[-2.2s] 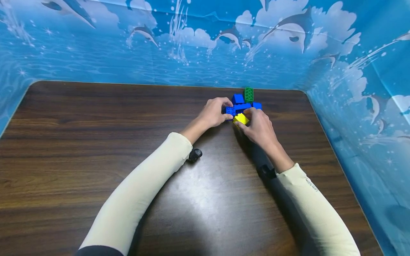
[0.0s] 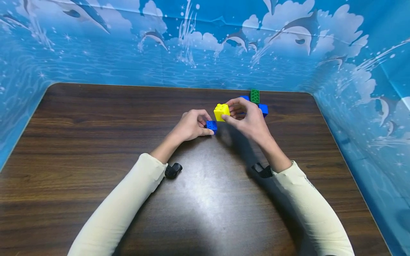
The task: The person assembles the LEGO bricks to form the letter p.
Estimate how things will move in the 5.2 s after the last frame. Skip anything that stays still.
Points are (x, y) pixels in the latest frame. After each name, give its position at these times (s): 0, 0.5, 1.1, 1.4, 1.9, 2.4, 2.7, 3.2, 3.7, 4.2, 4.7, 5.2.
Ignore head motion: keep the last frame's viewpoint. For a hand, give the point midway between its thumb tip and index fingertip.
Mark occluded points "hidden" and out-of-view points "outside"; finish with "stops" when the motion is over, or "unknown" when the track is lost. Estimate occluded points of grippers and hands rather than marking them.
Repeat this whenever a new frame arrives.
yellow square brick: (222, 112) (216, 114) (213, 119) stops
left hand: (207, 127) (207, 127) (207, 126) (207, 126) (206, 128) (206, 129) (206, 129) (206, 129) (206, 130) (206, 130) (205, 125) (210, 118)
right hand: (221, 111) (216, 112) (213, 119) (212, 119) (212, 120) (211, 122) (211, 122) (211, 122) (227, 111) (248, 105) (248, 108) (244, 105)

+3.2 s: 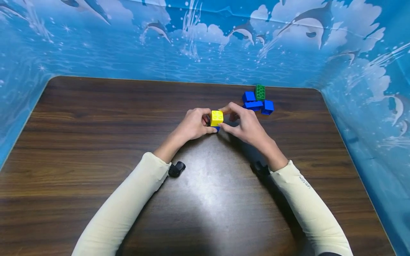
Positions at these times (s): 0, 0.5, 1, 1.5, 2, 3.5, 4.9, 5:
long blue brick: (254, 105) (254, 105) (254, 105) (251, 106) (248, 102) (235, 103) (224, 112) (224, 112)
left hand: (210, 126) (210, 127) (209, 127) (209, 121) (215, 115) stops
right hand: (215, 119) (232, 108) (253, 101) (253, 105) (249, 102) (235, 104) (224, 112) (224, 113)

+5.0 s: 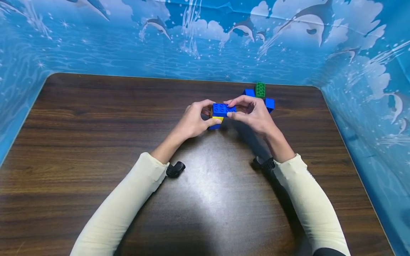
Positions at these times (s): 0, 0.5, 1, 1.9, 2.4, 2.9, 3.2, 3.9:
right hand: (224, 111) (224, 112) (221, 114) (243, 97) (264, 93) (265, 100) stops

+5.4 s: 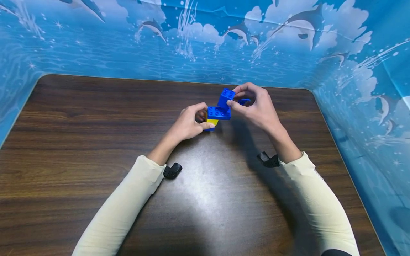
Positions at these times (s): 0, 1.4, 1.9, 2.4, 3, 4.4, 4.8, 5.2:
blue square brick: (226, 99) (216, 106) stops
blue square brick: (245, 102) (245, 102) (245, 102) (245, 102) (242, 97) (243, 97) (241, 94) (237, 98)
left hand: (208, 121) (207, 121) (207, 121) (206, 122) (206, 122) (204, 122) (206, 109) (214, 104)
right hand: (227, 98) (215, 106) (217, 106) (239, 93) (240, 96) (243, 94) (242, 94) (238, 98)

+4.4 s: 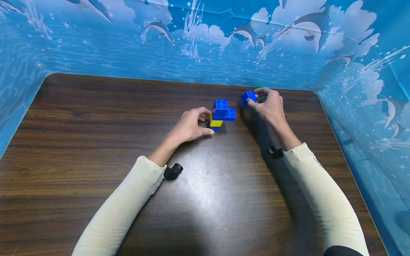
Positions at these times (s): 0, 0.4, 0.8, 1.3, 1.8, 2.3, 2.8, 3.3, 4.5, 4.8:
blue square brick: (249, 98) (247, 96) (243, 99) (240, 107) (238, 108) stops
left hand: (208, 123) (211, 110) (219, 105) (217, 108) (217, 109) (217, 109) stops
right hand: (248, 95) (247, 95) (243, 99) (239, 107) (237, 108) (238, 109) (236, 110) (237, 109) (258, 88) (256, 89)

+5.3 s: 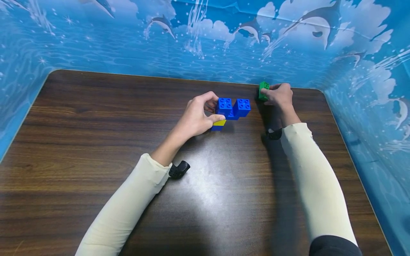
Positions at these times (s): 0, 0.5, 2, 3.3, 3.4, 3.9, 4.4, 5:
blue square brick: (225, 106) (225, 106) (225, 106) (225, 106) (225, 106) (225, 106) (225, 106) (217, 110)
long green brick: (264, 91) (270, 90) (257, 86) (234, 98) (234, 99) (231, 100) (230, 100) (228, 98)
right hand: (262, 88) (265, 83) (260, 82) (231, 100) (232, 100) (229, 102) (229, 103) (232, 100)

